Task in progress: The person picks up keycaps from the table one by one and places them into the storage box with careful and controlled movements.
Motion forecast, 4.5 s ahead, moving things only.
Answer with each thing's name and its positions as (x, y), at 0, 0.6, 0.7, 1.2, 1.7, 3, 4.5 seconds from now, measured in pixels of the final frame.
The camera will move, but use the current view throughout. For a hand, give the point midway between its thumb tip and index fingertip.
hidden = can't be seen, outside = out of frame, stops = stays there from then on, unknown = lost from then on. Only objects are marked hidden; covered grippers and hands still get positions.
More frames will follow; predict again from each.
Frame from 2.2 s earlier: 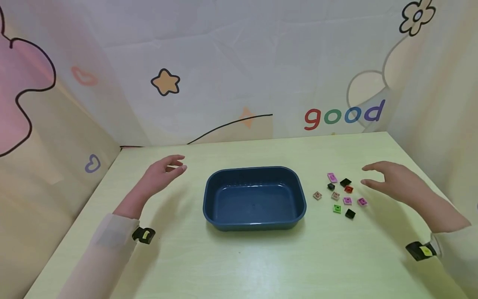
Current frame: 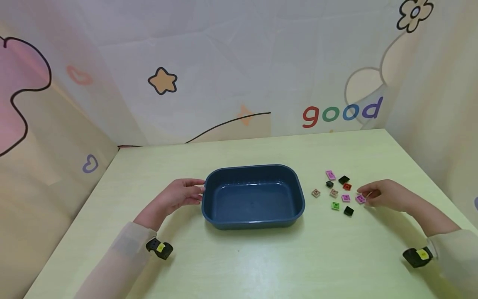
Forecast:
pink square keycap: (361, 199) (361, 199) (361, 199) (360, 198) (360, 196) (355, 176) (345, 155)
right hand: (357, 195) (356, 196) (355, 196) (354, 196) (357, 195) (351, 176) (339, 157)

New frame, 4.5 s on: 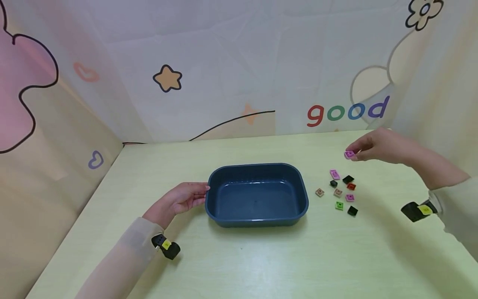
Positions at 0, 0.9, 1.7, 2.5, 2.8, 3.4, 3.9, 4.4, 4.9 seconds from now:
pink square keycap: (350, 154) (326, 138) (304, 133) (274, 137) (266, 142) (251, 149) (241, 160) (233, 178) (231, 185)
right hand: (344, 157) (324, 141) (302, 136) (275, 141) (268, 146) (253, 151) (243, 161) (236, 177) (233, 183)

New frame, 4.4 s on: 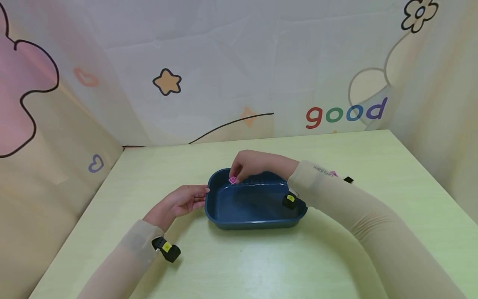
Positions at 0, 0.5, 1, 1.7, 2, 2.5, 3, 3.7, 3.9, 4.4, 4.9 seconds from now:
pink square keycap: (233, 179) (231, 187) (230, 190) (229, 194) (229, 196) (229, 197) stops
right hand: (236, 179) (233, 184) (232, 188) (232, 193) (232, 194) (233, 195) (232, 196) (232, 196) (232, 196) (232, 195) (233, 190)

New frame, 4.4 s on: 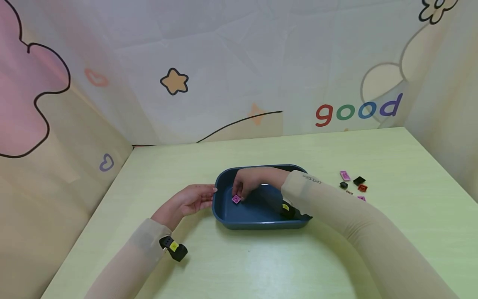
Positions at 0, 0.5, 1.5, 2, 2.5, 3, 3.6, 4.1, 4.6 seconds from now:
right hand: (240, 194) (240, 190) (253, 167) (268, 162) (301, 159) (339, 161) (363, 186) (368, 206) (367, 209)

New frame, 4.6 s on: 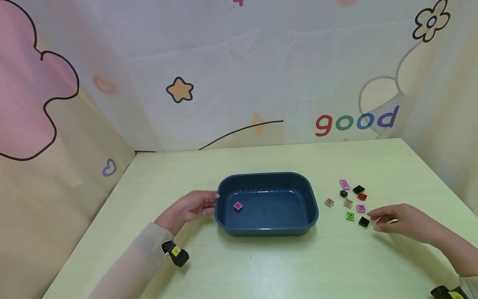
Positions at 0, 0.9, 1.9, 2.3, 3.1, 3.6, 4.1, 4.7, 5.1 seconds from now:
black square keycap: (364, 222) (364, 222) (364, 221) (365, 221) (369, 216) (369, 209) (371, 196) (360, 185) (356, 179)
right hand: (367, 216) (360, 215) (358, 215) (359, 215) (364, 210) (364, 204) (366, 194) (355, 184) (352, 178)

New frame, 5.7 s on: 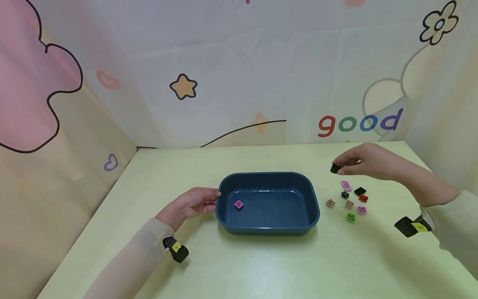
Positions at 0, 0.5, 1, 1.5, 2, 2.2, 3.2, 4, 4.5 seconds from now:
black square keycap: (335, 169) (319, 162) (304, 156) (287, 155) (276, 158) (270, 161) (253, 174) (251, 188) (249, 192)
right hand: (332, 169) (317, 163) (303, 158) (288, 156) (276, 159) (272, 161) (255, 174) (252, 186) (250, 189)

